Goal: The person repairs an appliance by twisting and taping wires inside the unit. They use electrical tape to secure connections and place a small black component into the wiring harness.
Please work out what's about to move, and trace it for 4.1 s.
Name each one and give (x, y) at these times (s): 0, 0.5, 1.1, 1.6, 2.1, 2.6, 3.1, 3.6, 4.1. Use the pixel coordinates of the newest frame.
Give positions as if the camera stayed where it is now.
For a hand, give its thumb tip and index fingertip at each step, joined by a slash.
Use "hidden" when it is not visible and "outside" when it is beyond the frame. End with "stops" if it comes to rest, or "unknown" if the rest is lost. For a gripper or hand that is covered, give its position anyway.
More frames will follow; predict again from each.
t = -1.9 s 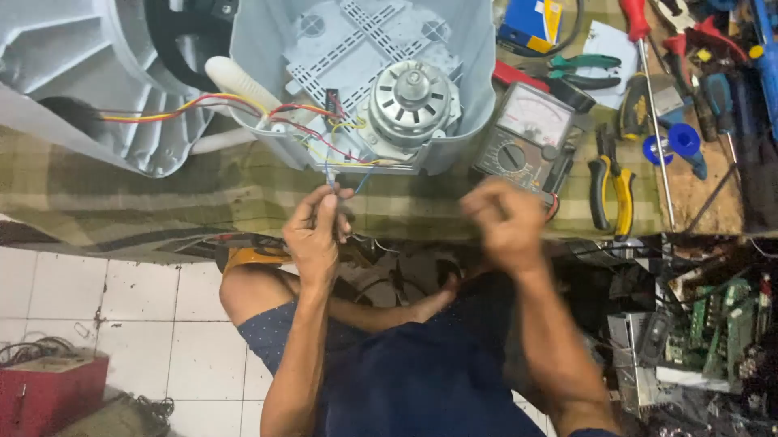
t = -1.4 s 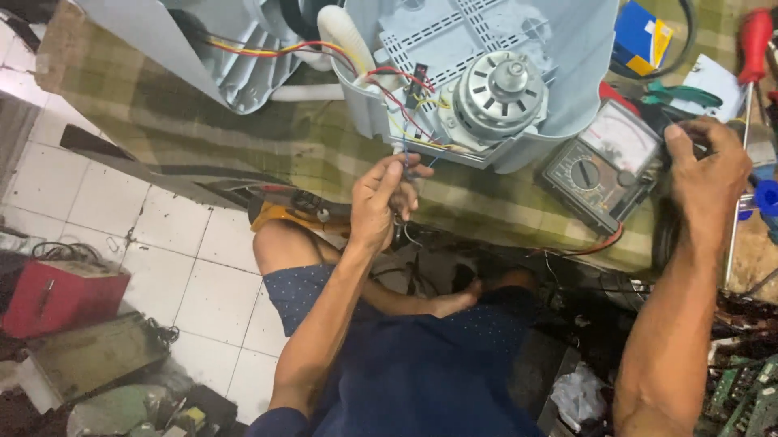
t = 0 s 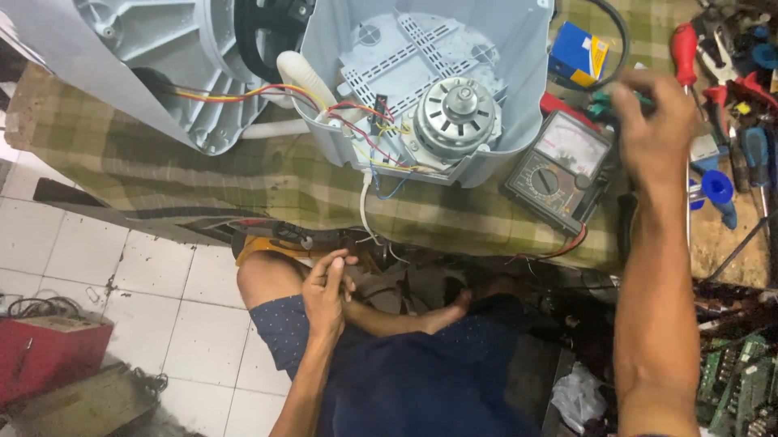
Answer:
black electrical tape roll: (637, 104) hidden hidden (564, 168) (422, 237) (430, 243) (417, 256) (405, 252) hidden
left hand: (338, 258)/(345, 252) (334, 265)/(341, 260) (338, 261)/(344, 257) (355, 230)/(361, 220) (407, 250)/(405, 236) (426, 257)/(420, 253) (403, 262)/(401, 257) (388, 261)/(387, 261) (366, 254)/(370, 257)
right hand: (616, 88)/(616, 81) (565, 22)/(538, 31) outside/(585, 4) (547, 173)/(587, 175) (416, 237)/(422, 233) (426, 248)/(432, 248) (418, 250)/(424, 242) (392, 256)/(398, 239) (365, 277)/(353, 244)

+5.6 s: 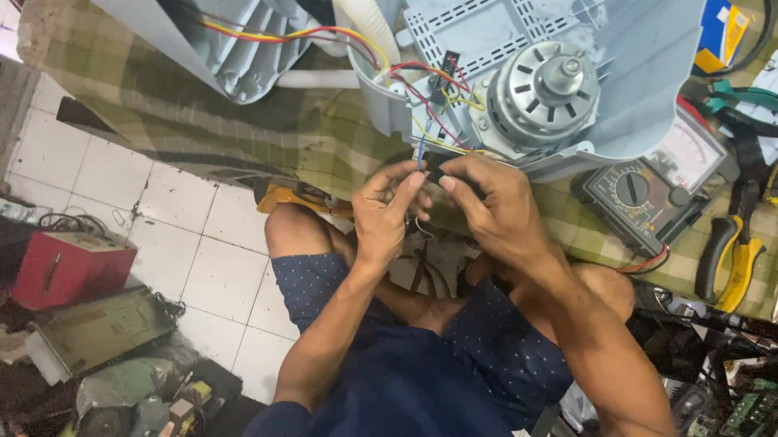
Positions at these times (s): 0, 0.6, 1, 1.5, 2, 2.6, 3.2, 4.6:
black electrical tape roll: (447, 172) (437, 175) (434, 175) (439, 178) (441, 173) (445, 197) (433, 191) (424, 196)
thin blue wire: (421, 158) (415, 161) (416, 160) (416, 159) (418, 161) (415, 175) (410, 168) (410, 167)
left hand: (420, 175)/(418, 164) (415, 177)/(413, 161) (415, 178)/(415, 162) (414, 175)/(414, 162) (416, 175)/(418, 172) (410, 169)/(409, 166) (389, 192)/(411, 177) (402, 180)/(388, 138)
right hand: (443, 174)/(436, 176) (427, 166)/(425, 166) (420, 165)/(419, 167) (419, 165)/(420, 166) (430, 168)/(434, 165) (425, 190)/(430, 190) (404, 183)/(408, 172) (416, 185)/(416, 176)

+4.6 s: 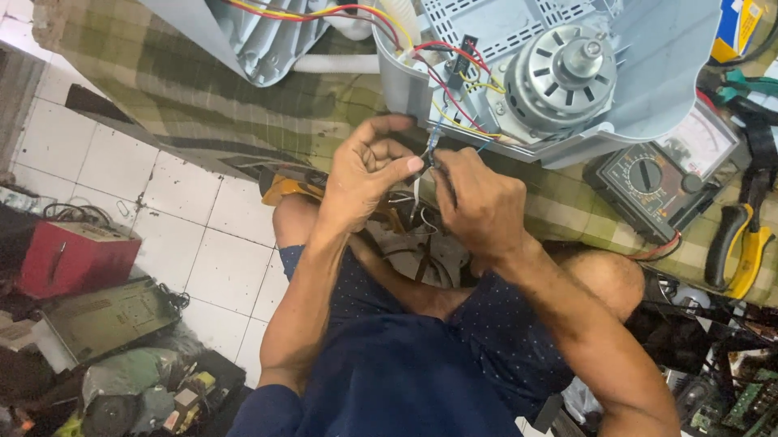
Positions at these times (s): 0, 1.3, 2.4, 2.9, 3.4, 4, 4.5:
black electrical tape roll: (444, 177) (460, 155) (465, 160) (455, 178) hidden hidden (468, 170)
left hand: (421, 162)/(407, 120) (438, 161)/(438, 158) (445, 161)/(440, 151) (432, 155)/(429, 147) (437, 154)/(438, 140) (441, 148)/(436, 149) (433, 145)/(437, 145)
right hand: (436, 166)/(436, 158) (470, 153)/(459, 159) (469, 154)/(474, 146) (435, 168)/(440, 161) (448, 165)/(449, 169) (448, 169)/(449, 167) (467, 157)/(461, 163)

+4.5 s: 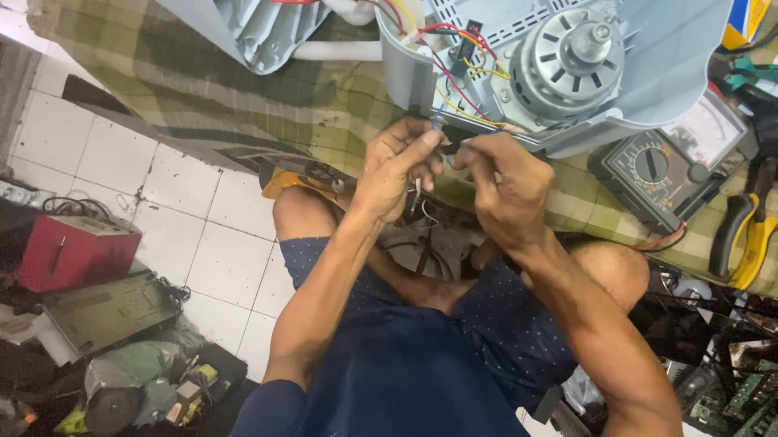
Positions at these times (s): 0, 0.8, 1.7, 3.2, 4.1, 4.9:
black electrical tape roll: (472, 158) (473, 150) (458, 166) (474, 147) (477, 144) (463, 158)
left hand: (436, 134)/(439, 133) (448, 147)/(441, 136) (434, 140)/(434, 132) (440, 138)/(440, 131) (459, 152)/(448, 144) (430, 135)/(435, 132)
right hand: (471, 145)/(464, 151) (468, 136)/(477, 142) (445, 151)/(444, 151) (468, 137)/(458, 141) (475, 123)/(470, 124) (447, 141)/(443, 142)

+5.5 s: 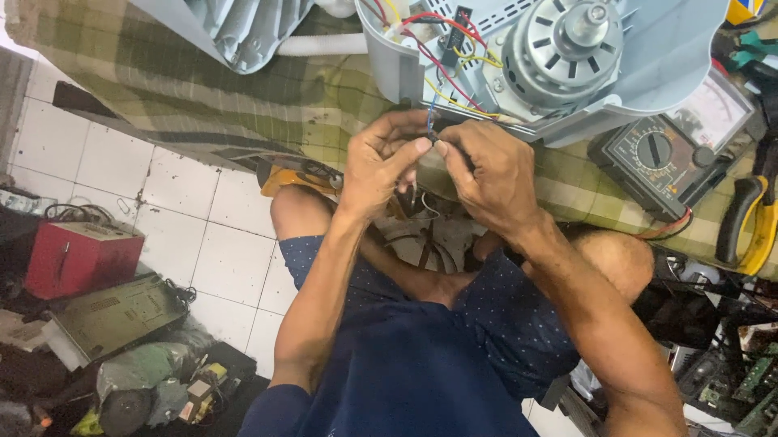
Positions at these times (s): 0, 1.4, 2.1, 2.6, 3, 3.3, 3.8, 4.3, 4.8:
black electrical tape roll: (457, 153) (452, 161) (458, 161) (464, 153) (470, 142) (475, 142) (466, 141) (466, 159) (452, 158)
left hand: (429, 143)/(425, 117) (421, 154)/(429, 139) (429, 147)/(433, 140) (430, 143)/(428, 137) (431, 146)/(432, 139) (437, 144)/(436, 142) (432, 141)/(436, 132) (429, 144)/(430, 133) (412, 154)/(439, 145)
right hand: (441, 139)/(439, 140) (436, 142)/(433, 144) (431, 157)/(439, 122) (446, 135)/(435, 133) (446, 129)/(450, 120) (458, 128)/(465, 133) (450, 125)/(464, 126) (443, 138)/(455, 137) (435, 140)/(438, 142)

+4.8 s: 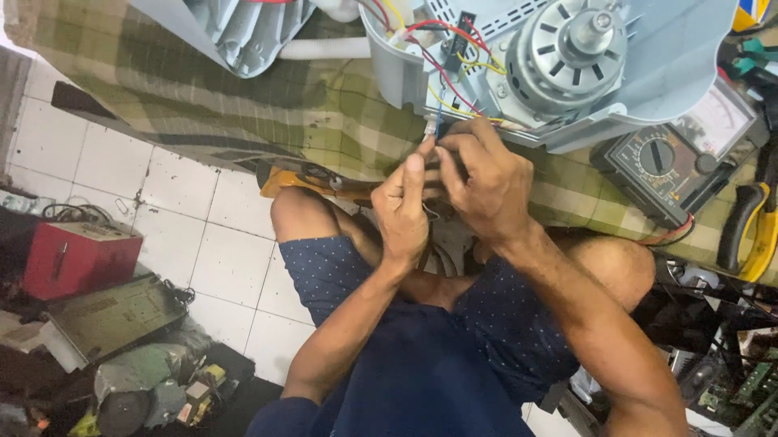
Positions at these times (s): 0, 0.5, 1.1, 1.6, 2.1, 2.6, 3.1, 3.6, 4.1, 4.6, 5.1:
black electrical tape roll: (455, 163) (462, 160) (446, 159) (445, 166) (460, 163) (468, 152) (470, 148) (473, 147) (474, 141) (451, 156) (458, 156)
left hand: (414, 158)/(441, 149) (436, 141)/(434, 107) (425, 145)/(407, 123) (430, 149)/(402, 108) (423, 141)/(435, 129) (433, 142)/(437, 135) (434, 140)/(441, 138) (444, 141)/(440, 132) (436, 138)/(430, 127) (424, 129)/(427, 127) (437, 138)/(433, 112)
right hand: (437, 145)/(440, 147) (451, 146)/(447, 145) (441, 148)/(438, 140) (433, 147)/(441, 147) (445, 147)/(446, 147) (446, 142)/(459, 136) (460, 131)/(461, 141) (460, 132)/(463, 140) (461, 129)/(474, 125) (435, 142)/(440, 140) (446, 145)/(445, 147)

